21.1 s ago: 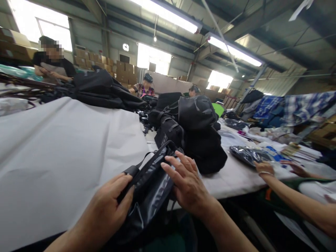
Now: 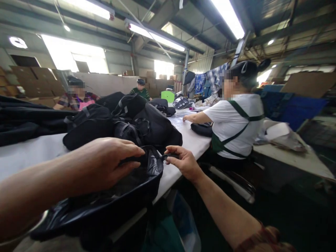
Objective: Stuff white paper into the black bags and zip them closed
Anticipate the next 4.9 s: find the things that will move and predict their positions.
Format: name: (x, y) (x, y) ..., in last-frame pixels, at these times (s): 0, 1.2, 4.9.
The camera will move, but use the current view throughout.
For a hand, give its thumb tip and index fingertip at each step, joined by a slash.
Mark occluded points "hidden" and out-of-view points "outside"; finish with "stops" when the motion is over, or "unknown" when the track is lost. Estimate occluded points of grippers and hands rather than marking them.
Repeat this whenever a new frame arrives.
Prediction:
black zippered bag with tag: (105, 200) (118, 192) (131, 194)
left hand: (139, 164)/(143, 158) (172, 150)/(166, 156) outside
right hand: (166, 160)/(166, 150) (172, 146)/(176, 156) (156, 140)/(157, 144)

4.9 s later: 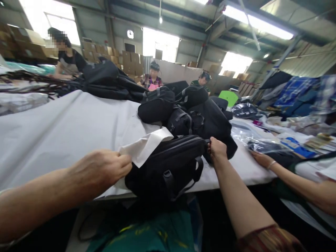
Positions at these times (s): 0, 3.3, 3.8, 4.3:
black zippered bag with tag: (167, 168) (209, 108) stops
white paper sheet: (141, 148) hidden (144, 157) (142, 147)

